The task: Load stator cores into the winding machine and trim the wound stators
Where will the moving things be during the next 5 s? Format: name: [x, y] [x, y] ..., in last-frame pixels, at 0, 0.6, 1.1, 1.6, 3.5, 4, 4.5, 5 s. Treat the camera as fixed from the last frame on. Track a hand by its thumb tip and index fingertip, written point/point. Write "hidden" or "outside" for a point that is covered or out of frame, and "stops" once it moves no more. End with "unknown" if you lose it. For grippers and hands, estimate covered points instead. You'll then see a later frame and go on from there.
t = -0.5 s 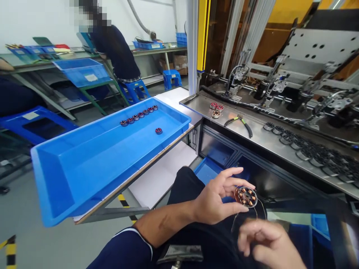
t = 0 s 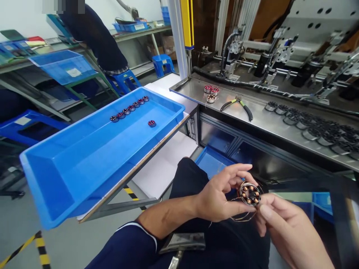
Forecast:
copper-wound stator: [250, 194] [250, 189] [252, 195] [254, 202] [255, 205] [262, 213] [268, 209] [268, 203]
left hand: [258, 219]/[253, 168] [259, 214]/[258, 180] [262, 216]/[262, 188] [262, 216]/[265, 194] [261, 224]/[269, 198] [268, 253]/[271, 212] [278, 234]/[280, 199] [280, 246]/[272, 192]
right hand: [257, 202]/[259, 223] [248, 210]/[254, 224] [261, 203]/[262, 214] [271, 199]/[263, 202] unknown

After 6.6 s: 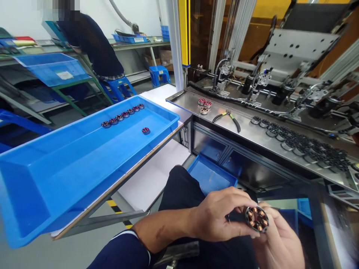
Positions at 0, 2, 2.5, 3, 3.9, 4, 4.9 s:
copper-wound stator: [256, 218] [250, 214] [242, 209] [251, 205] [254, 198] [251, 192] [261, 212]
left hand: [261, 246]/[261, 207] [252, 199]/[251, 223] [231, 210]/[236, 187] [243, 209]/[246, 190] [257, 218]/[246, 190] [254, 213]/[243, 190] [269, 251]/[263, 198]

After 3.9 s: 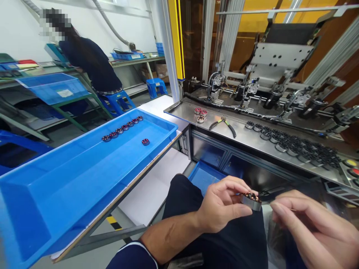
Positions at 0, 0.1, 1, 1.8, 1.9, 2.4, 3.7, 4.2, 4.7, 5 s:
copper-wound stator: [251, 200] [249, 195] [260, 213] [252, 210] [251, 211] [250, 225] [186, 180] [206, 185] [214, 194] [216, 197]
green and black cutting pliers: [223, 123] [223, 123] [223, 123] [223, 123] [223, 123] [223, 123] [227, 113] [230, 143] [233, 187] [235, 226]
left hand: [255, 219]/[244, 193] [253, 215]/[241, 193] [269, 251]/[260, 200] [263, 232]/[259, 205] [259, 227]/[260, 207] [256, 241]/[269, 223] [189, 183]/[190, 177] [212, 194]/[210, 177] [222, 206]/[220, 188] [223, 209]/[222, 190]
right hand: [275, 210]/[276, 216] [263, 208]/[264, 225] [255, 218]/[264, 208] [279, 217]/[277, 223] [290, 218]/[284, 215] [269, 226]/[267, 227] [228, 113]/[230, 117] unknown

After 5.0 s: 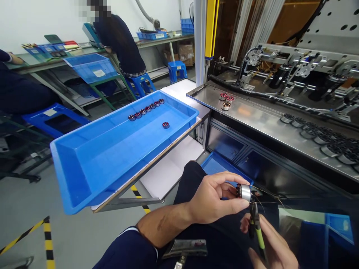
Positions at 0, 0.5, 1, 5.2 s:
copper-wound stator: [243, 193] [243, 194] [245, 198] [123, 122]
left hand: [252, 208]/[251, 187] [252, 206]/[251, 190] [253, 206]/[253, 197] [121, 116]/[118, 117]

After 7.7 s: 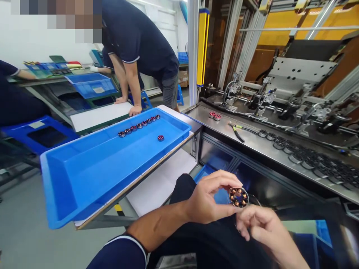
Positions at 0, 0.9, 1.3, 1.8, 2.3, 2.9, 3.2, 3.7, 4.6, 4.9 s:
copper-wound stator: [238, 197] [240, 204] [242, 200] [243, 209] [241, 209] [238, 209] [237, 205] [237, 200] [240, 209] [242, 208]
left hand: [245, 215]/[243, 190] [245, 228]/[251, 194] [246, 216]/[247, 192] [251, 223]/[252, 198] [249, 222]/[250, 199] [246, 220]/[247, 200] [246, 220]/[245, 198] [245, 216]/[244, 193] [247, 228]/[250, 204] [247, 225]/[250, 199]
right hand: [250, 232]/[244, 230] [249, 208]/[252, 229] [239, 219]/[246, 242] [249, 214]/[254, 221] [249, 213]/[251, 218] [249, 207]/[251, 209] [253, 202]/[252, 211] [247, 210]/[249, 208] [253, 215]/[254, 219] [251, 222]/[250, 227]

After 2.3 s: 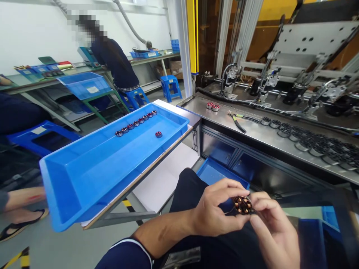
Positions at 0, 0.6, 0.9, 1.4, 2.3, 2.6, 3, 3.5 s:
copper-wound stator: [243, 205] [241, 207] [240, 203] [239, 196] [243, 206] [245, 205] [249, 213] [252, 209]
left hand: [253, 220]/[252, 196] [250, 218]/[249, 197] [249, 218]/[247, 194] [248, 214]/[247, 189] [251, 227]/[254, 201] [250, 223]/[252, 196] [262, 255]/[258, 209] [265, 251]/[258, 201]
right hand: [252, 211]/[255, 215] [252, 204]/[255, 205] [257, 198]/[256, 207] [250, 206]/[252, 204] [256, 213]/[257, 218] [254, 221]/[254, 228] [257, 233]/[256, 218] [260, 220]/[262, 221]

